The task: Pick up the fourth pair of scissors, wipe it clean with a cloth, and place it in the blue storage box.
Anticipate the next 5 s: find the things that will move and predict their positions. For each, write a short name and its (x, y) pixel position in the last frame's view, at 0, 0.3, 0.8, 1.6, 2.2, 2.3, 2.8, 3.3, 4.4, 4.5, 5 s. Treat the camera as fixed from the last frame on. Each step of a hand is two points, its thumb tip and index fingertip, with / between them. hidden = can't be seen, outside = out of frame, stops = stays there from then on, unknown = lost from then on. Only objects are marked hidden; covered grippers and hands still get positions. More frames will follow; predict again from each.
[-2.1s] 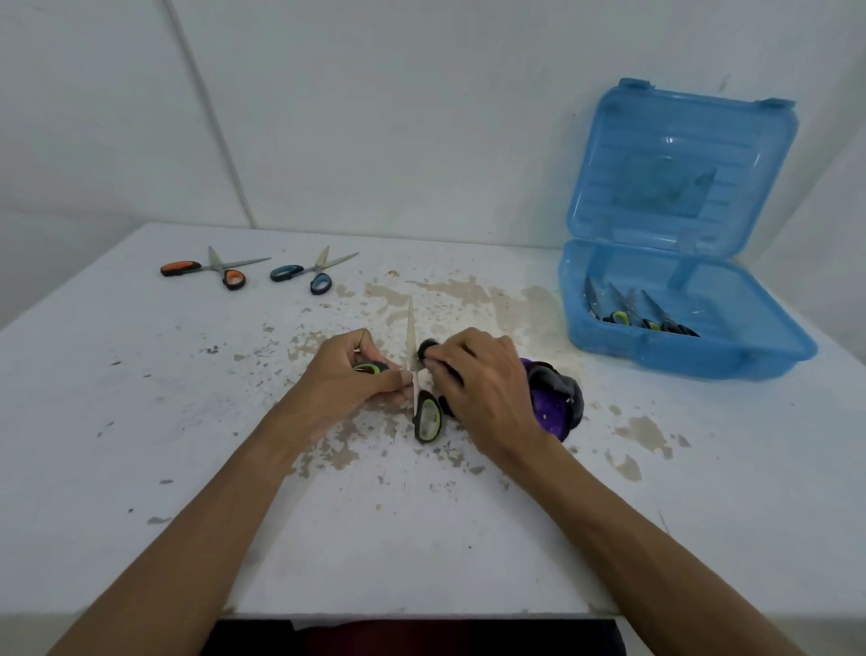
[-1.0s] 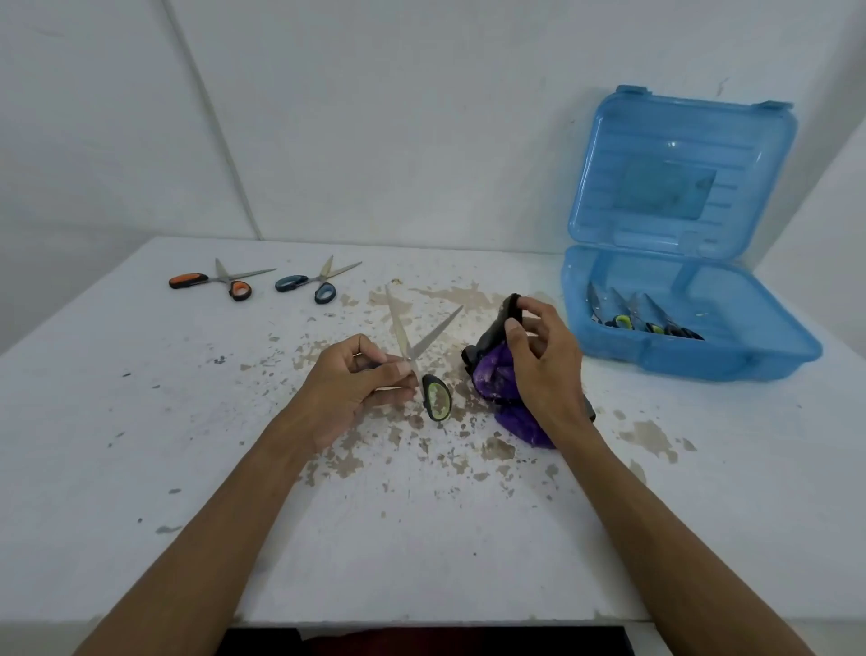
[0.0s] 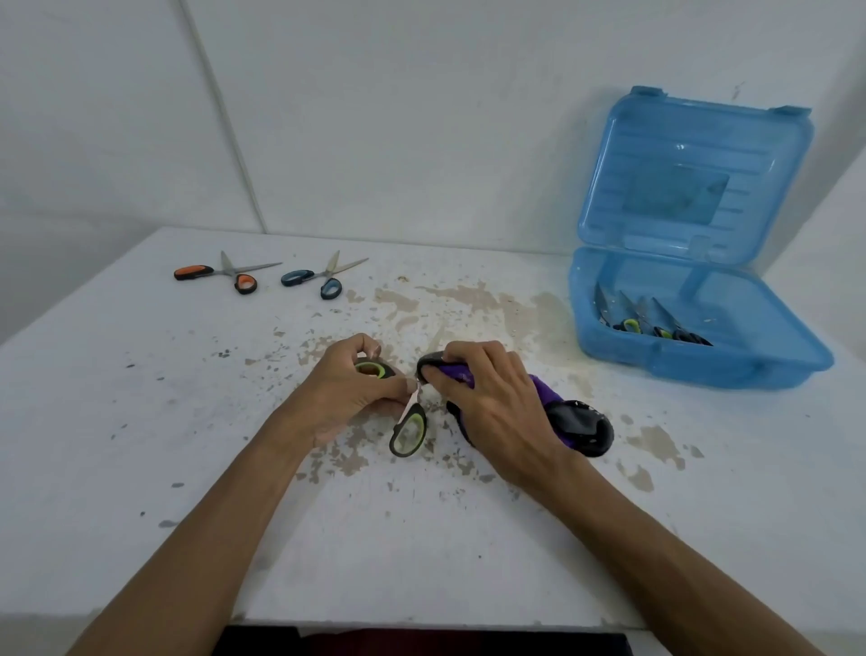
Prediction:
green and black scissors: (417, 385) (418, 387) (429, 397) (414, 376) (415, 357) (414, 353) (424, 356) (414, 354) (414, 353) (415, 354) (410, 330)
purple and grey cloth: (544, 402) (534, 379) (553, 412) (519, 388) (502, 400) (510, 382) (489, 387) (544, 407) (547, 405) (515, 395) (503, 404)
left hand: (414, 389)/(377, 360) (410, 394)/(388, 366) (421, 406)/(408, 381) (414, 376)/(394, 359) (409, 361)/(386, 351) (408, 360)/(385, 351) (418, 361)/(395, 350) (410, 355)/(385, 346) (409, 358)/(385, 345) (409, 359)/(385, 347) (402, 340)/(380, 331)
right hand: (458, 397)/(432, 360) (549, 317)/(551, 288) (461, 357)/(453, 340) (529, 325)/(520, 305) (495, 350)/(483, 313) (520, 327)/(509, 302) (487, 339)/(484, 336) (432, 366)/(441, 337) (464, 363)/(448, 328) (494, 345)/(482, 314) (458, 344)/(460, 339)

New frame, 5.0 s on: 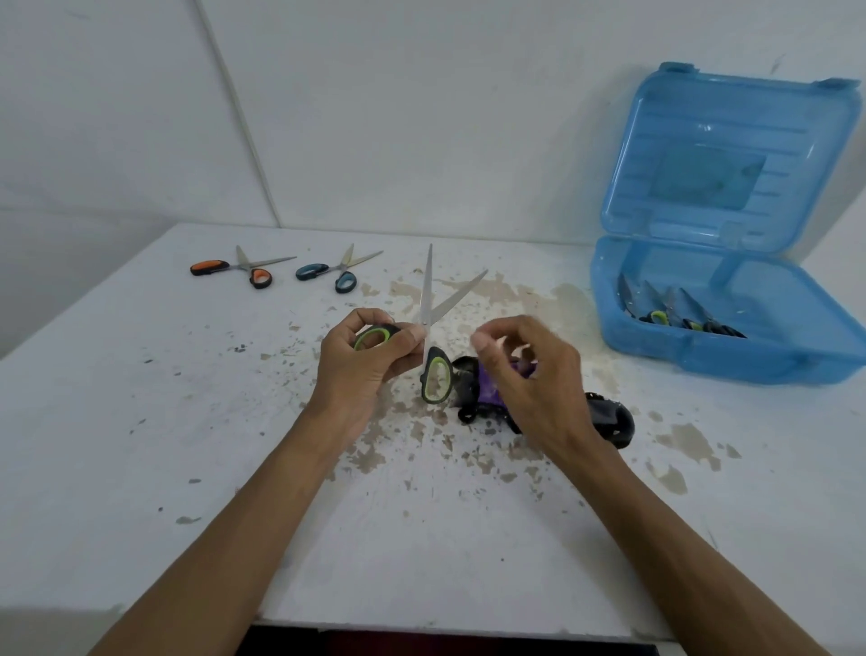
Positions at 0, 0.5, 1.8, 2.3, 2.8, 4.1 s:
green and black scissors: (426, 323) (443, 330) (409, 322) (392, 313) (394, 314) (415, 334)
purple and grey cloth: (521, 395) (521, 395) (539, 405) (557, 395) (530, 432) (521, 427)
left hand: (418, 333)/(395, 324) (435, 348)/(416, 319) (408, 323)/(402, 323) (388, 317)/(389, 315) (392, 318)/(390, 317) (408, 333)/(408, 332)
right hand: (477, 338)/(479, 332) (470, 355)/(464, 342) (553, 392)/(565, 380) (599, 258)/(580, 280) (528, 342)/(521, 339) (490, 376)/(443, 321)

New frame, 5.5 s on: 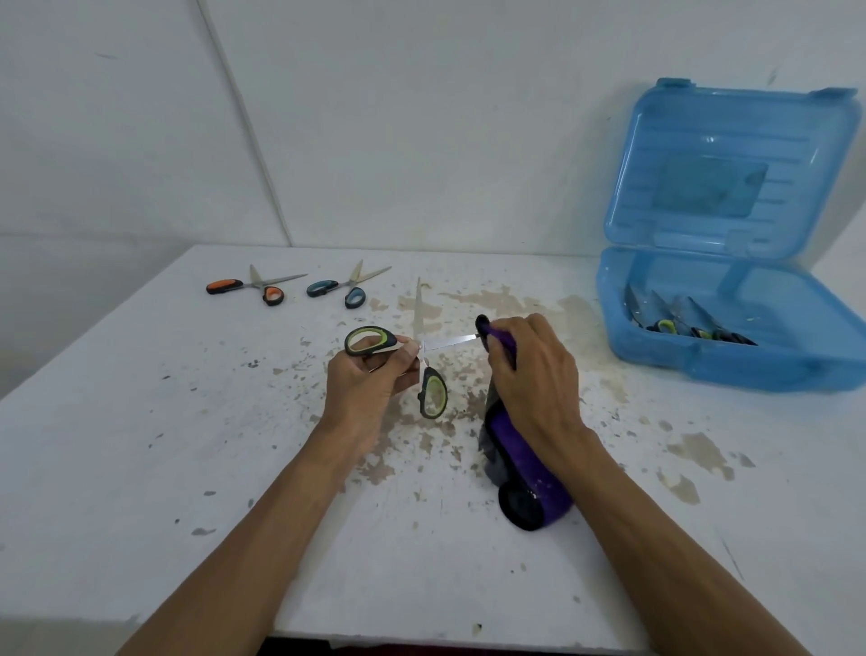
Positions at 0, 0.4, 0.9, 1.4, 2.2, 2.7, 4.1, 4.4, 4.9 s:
green and black scissors: (418, 348) (427, 350) (436, 359) (433, 372) (434, 397) (442, 393) (442, 390) (417, 354) (421, 353)
purple and grey cloth: (517, 436) (535, 445) (549, 422) (523, 434) (546, 436) (538, 440) (526, 428) (541, 416) (520, 423)
left hand: (414, 346)/(411, 345) (424, 349)/(423, 348) (428, 359)/(429, 355) (430, 374)/(430, 368) (433, 404)/(438, 397) (438, 399)/(442, 390) (434, 395)/(438, 386) (408, 361)/(410, 352) (393, 334)/(410, 347)
right hand: (495, 335)/(497, 329) (467, 369)/(448, 345) (556, 324)/(553, 306) (479, 355)/(474, 324) (442, 398)/(435, 387) (456, 380)/(457, 373) (512, 329)/(517, 333) (557, 310)/(564, 315) (503, 336)/(512, 335)

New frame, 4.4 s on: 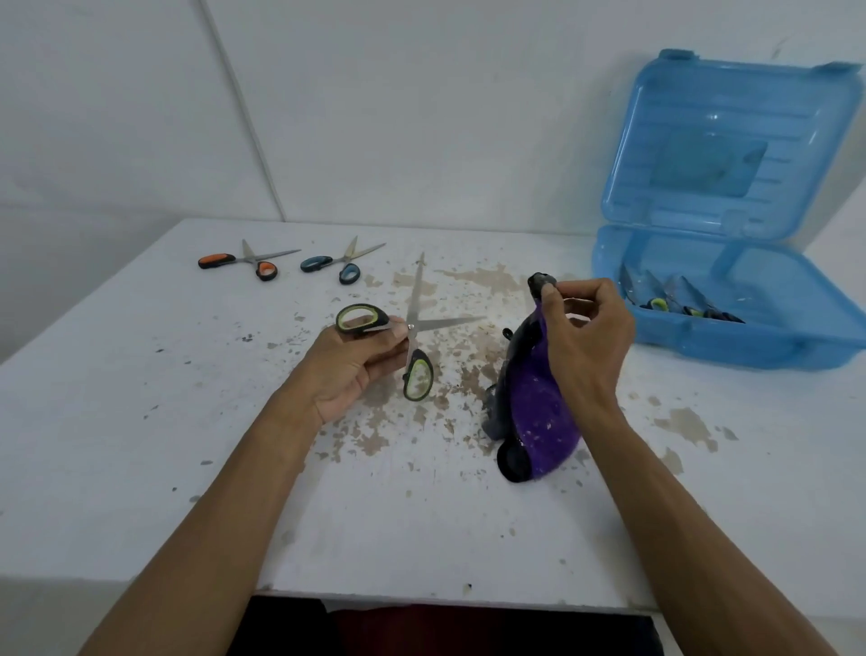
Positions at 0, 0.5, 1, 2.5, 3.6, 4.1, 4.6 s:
green and black scissors: (411, 327) (414, 327) (431, 332) (429, 316) (550, 221) (627, 243) (672, 294)
purple and grey cloth: (533, 390) (512, 397) (542, 409) (539, 404) (516, 411) stops
left hand: (402, 335)/(404, 326) (387, 308)/(404, 321) (404, 313)/(422, 319) (404, 310)/(416, 308) (489, 246)/(495, 257) (584, 253)/(583, 263) (470, 266)/(462, 291)
right hand: (551, 285)/(558, 290) (497, 310)/(506, 309) (450, 337)/(441, 323) (441, 340)/(437, 321) (574, 256)/(570, 262) (644, 268)/(638, 284) (684, 295)/(701, 286)

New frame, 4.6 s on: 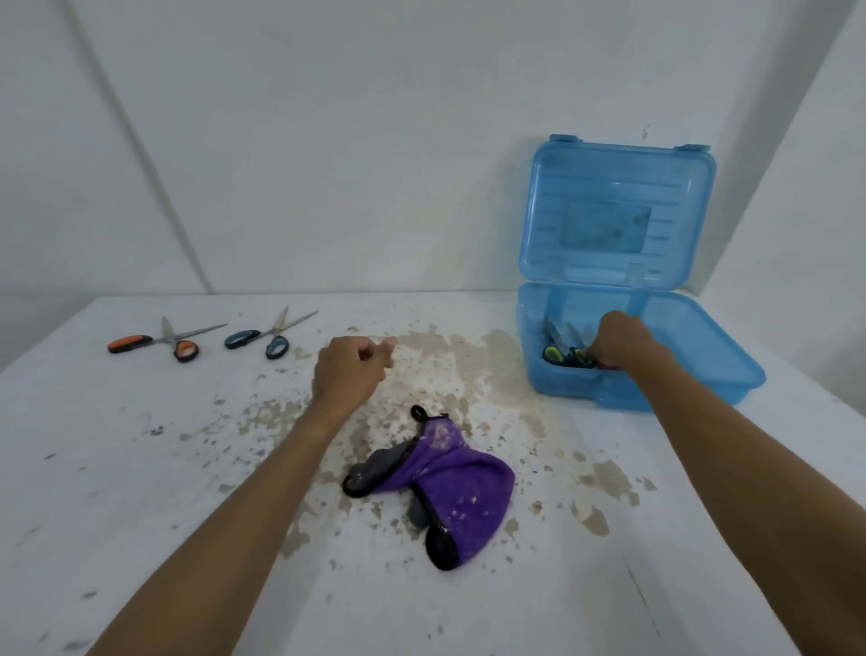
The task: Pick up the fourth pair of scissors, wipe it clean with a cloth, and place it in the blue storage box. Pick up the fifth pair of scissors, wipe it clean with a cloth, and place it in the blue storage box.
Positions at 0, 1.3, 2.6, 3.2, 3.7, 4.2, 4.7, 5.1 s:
purple and grey cloth: (447, 483) (447, 483) (447, 481) (446, 476) (440, 460) (428, 446) (417, 439) (423, 421)
blue and black scissors: (276, 331) (304, 324) (332, 393) (323, 398) (318, 402) (322, 402) (325, 404) (329, 403)
left hand: (392, 337)/(387, 361) (312, 354)/(309, 357) (325, 397)/(304, 415) (317, 405)/(297, 420) (319, 408)/(300, 426) (319, 412)/(300, 428) (322, 413)/(304, 425) (326, 411)/(309, 418)
right hand: (595, 348)/(609, 338) (402, 339)/(404, 355) (407, 396)/(406, 411) (401, 413)/(422, 405) (416, 427)/(418, 420) (422, 411)/(430, 420) (414, 402)/(423, 401) (441, 317)/(433, 334)

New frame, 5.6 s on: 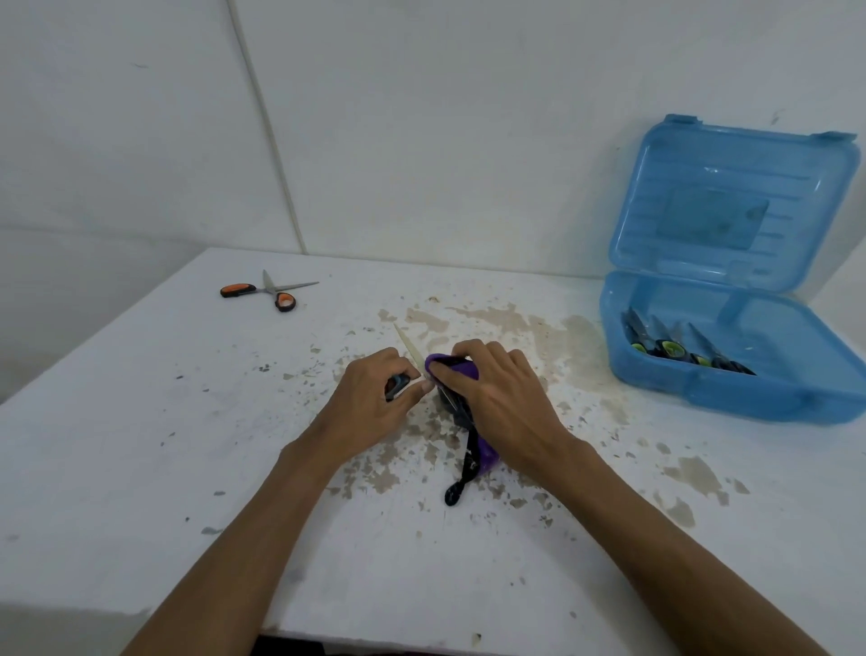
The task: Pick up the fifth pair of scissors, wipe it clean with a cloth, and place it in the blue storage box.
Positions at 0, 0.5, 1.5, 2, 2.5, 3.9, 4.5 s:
purple and grey cloth: (472, 419) (482, 428) (486, 429) (478, 435) (490, 433) stops
blue and black scissors: (426, 376) (437, 390) (436, 381) (437, 384) (444, 387) (437, 384) (436, 382)
left hand: (429, 381)/(419, 386) (437, 394)/(424, 399) (437, 386)/(426, 392) (443, 392)/(433, 394) (442, 395)/(431, 399) (440, 392)/(429, 394) (437, 387)/(425, 394)
right hand: (468, 398)/(439, 360) (483, 413)/(456, 376) (478, 376)/(463, 342) (455, 378)/(451, 372) (474, 365)/(473, 356) (474, 383)/(447, 370) (481, 397)/(460, 383)

